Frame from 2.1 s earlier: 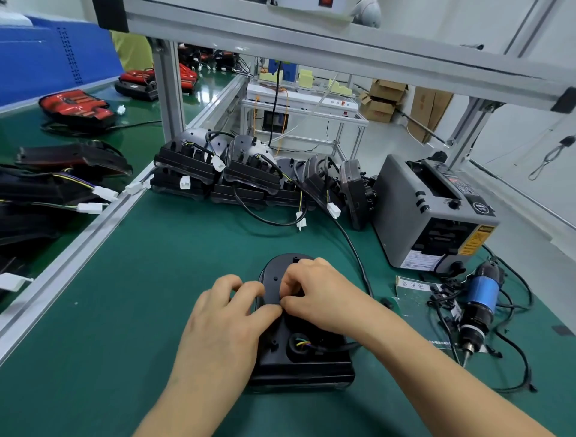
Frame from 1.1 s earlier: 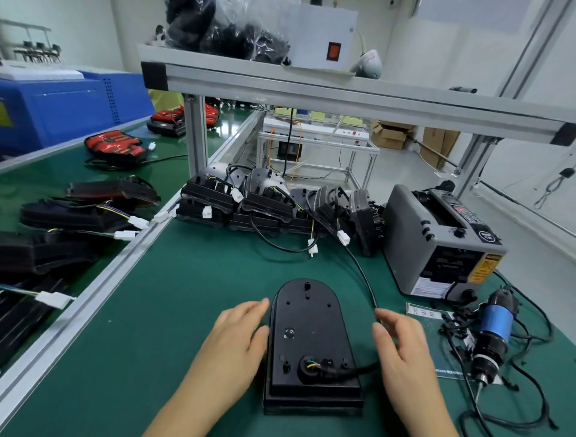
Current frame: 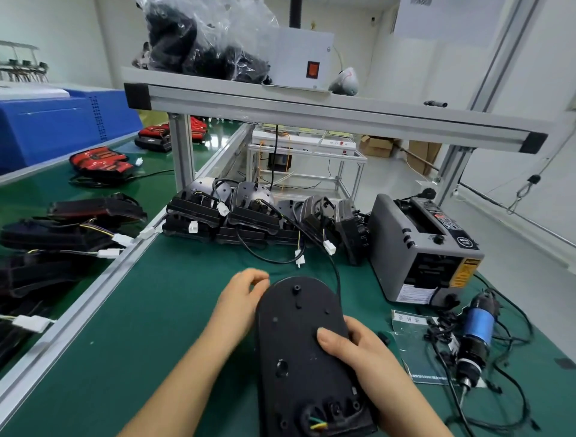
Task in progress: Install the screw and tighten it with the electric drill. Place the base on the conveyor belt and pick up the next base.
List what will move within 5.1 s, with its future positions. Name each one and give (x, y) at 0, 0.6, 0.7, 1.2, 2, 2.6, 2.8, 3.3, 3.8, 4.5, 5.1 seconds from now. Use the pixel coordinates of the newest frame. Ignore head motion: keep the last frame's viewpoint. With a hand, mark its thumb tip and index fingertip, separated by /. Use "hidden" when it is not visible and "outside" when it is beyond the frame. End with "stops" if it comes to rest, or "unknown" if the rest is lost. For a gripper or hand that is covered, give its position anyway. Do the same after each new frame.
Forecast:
black plastic base with cable: (308, 360) (341, 350) (350, 341) (304, 276) (194, 254) outside outside (22, 225) (19, 223) (20, 223) (36, 219)
left hand: (264, 273)/(270, 275) (273, 237)/(278, 226) (266, 211)/(272, 200) (254, 277)/(272, 263) (186, 283)/(199, 276) outside outside (10, 208)/outside (22, 236)/outside (67, 242)/(16, 233) (41, 219)/(16, 223)
right hand: (309, 344)/(311, 325) (375, 349)/(347, 297) (368, 323)/(354, 289) (320, 261)/(314, 254) (278, 239)/(260, 254) (268, 292)/(260, 294) (269, 294)/(261, 296) (267, 297)/(260, 296) stops

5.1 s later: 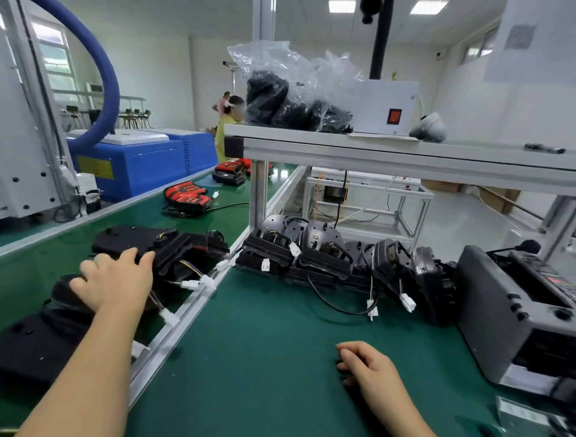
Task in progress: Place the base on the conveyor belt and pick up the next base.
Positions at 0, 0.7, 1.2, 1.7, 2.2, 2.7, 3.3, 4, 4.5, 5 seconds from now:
black plastic base with cable: (435, 284) (432, 281) (426, 272) (422, 273) (354, 388) (352, 433) outside (371, 424) (379, 429) (381, 430)
small black cable clip: hidden (489, 434) (489, 434) (489, 434) (489, 434) (489, 434) (489, 434) (489, 434) (489, 434) outside
left hand: (149, 250)/(130, 251) (327, 309)/(318, 322) (329, 331)/(328, 342) (325, 314)/(325, 330) (337, 340)/(348, 370) (323, 381)/(332, 376) (322, 383)/(320, 360) outside stops
right hand: (342, 355)/(334, 354) (438, 283)/(464, 271) (420, 272)/(438, 269) (415, 261)/(432, 247) outside/(347, 387) outside outside outside outside (479, 420)/(497, 426)

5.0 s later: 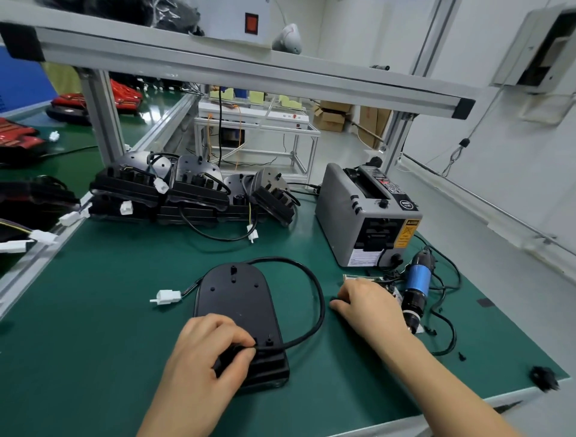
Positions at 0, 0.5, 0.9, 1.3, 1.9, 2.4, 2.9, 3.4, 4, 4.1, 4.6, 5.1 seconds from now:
small black cable clip: (310, 315) (272, 335) (264, 337) (263, 333) (264, 352) (259, 347) (251, 343) (251, 340) (252, 335) stops
left hand: (253, 354)/(255, 346) (249, 339)/(262, 324) (263, 337)/(263, 333) (255, 328)/(254, 335) (257, 337)/(258, 349) (247, 351)/(253, 343) (245, 351)/(249, 349) (265, 358)/(271, 326) (255, 346)/(249, 349) (253, 346)/(251, 348) (256, 343)/(255, 348) (255, 342)/(256, 345)
right hand: (329, 295)/(341, 295) (273, 335)/(275, 331) (262, 330)/(263, 334) (262, 327)/(257, 329) (254, 375)/(261, 365) (257, 353)/(264, 356) (247, 346)/(269, 336) (252, 329)/(256, 334) (252, 336)/(264, 349) (254, 336)/(264, 350) (371, 281)/(363, 288) (400, 284)/(393, 285)

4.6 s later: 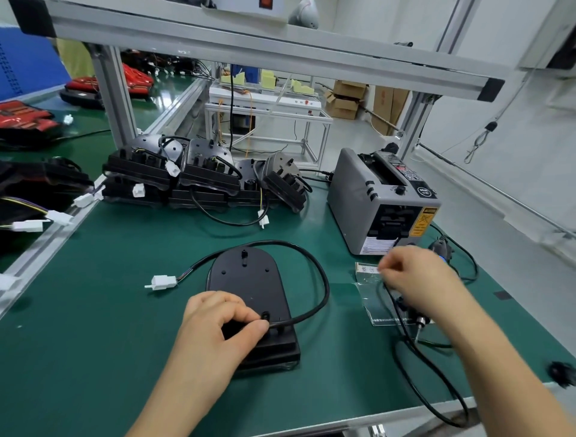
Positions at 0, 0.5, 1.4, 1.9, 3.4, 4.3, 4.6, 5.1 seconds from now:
black plastic base with cable: (252, 308) (252, 308) (247, 307) (246, 307) (240, 309) (243, 309) stops
left hand: (267, 326)/(267, 330) (267, 325)/(268, 328) (265, 326)/(260, 332) (265, 327)/(262, 327) (250, 338)/(249, 338) (261, 333)/(263, 334) stops
right hand: (385, 268)/(377, 275) (414, 273)/(406, 274) (265, 315)/(272, 327) (262, 313)/(263, 314) (257, 325)/(270, 327) (258, 329)/(272, 326) (259, 323)/(271, 321) (260, 309)/(273, 317)

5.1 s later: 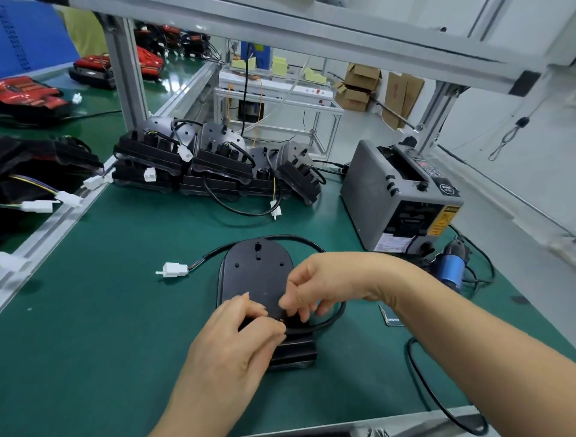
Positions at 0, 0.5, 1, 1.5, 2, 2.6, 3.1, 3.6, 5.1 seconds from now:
blue and black electric screwdriver: (449, 273) (448, 282) (469, 275) (496, 233) (409, 211) (336, 195) (327, 192) (310, 189) (458, 265)
right hand: (276, 303)/(289, 312) (444, 265)/(463, 275) (453, 258)/(466, 279) (510, 188)/(474, 198) (414, 174)/(410, 175) (338, 161)/(343, 157) (324, 162)/(332, 154) (304, 164)/(313, 157) (455, 237)/(452, 248)

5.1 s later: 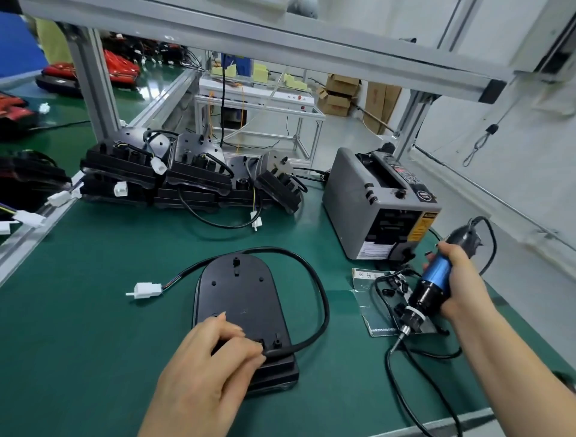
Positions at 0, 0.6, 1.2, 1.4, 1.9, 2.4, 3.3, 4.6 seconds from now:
blue and black electric screwdriver: (437, 273) (420, 278) (423, 286) (425, 284) (418, 293) stops
left hand: (256, 353)/(256, 354) (258, 355)/(257, 358) (256, 353)/(255, 355) (256, 352)/(256, 355) (255, 352)/(257, 356) (260, 352)/(258, 356) (258, 353)/(262, 349) (195, 297)/(197, 274)
right hand: (434, 244)/(431, 254) (412, 247)/(422, 276) (419, 261)/(444, 292) (417, 266)/(441, 285) (432, 246)/(421, 240) (400, 218)/(401, 226) (401, 221)/(400, 229) (217, 310)/(222, 316)

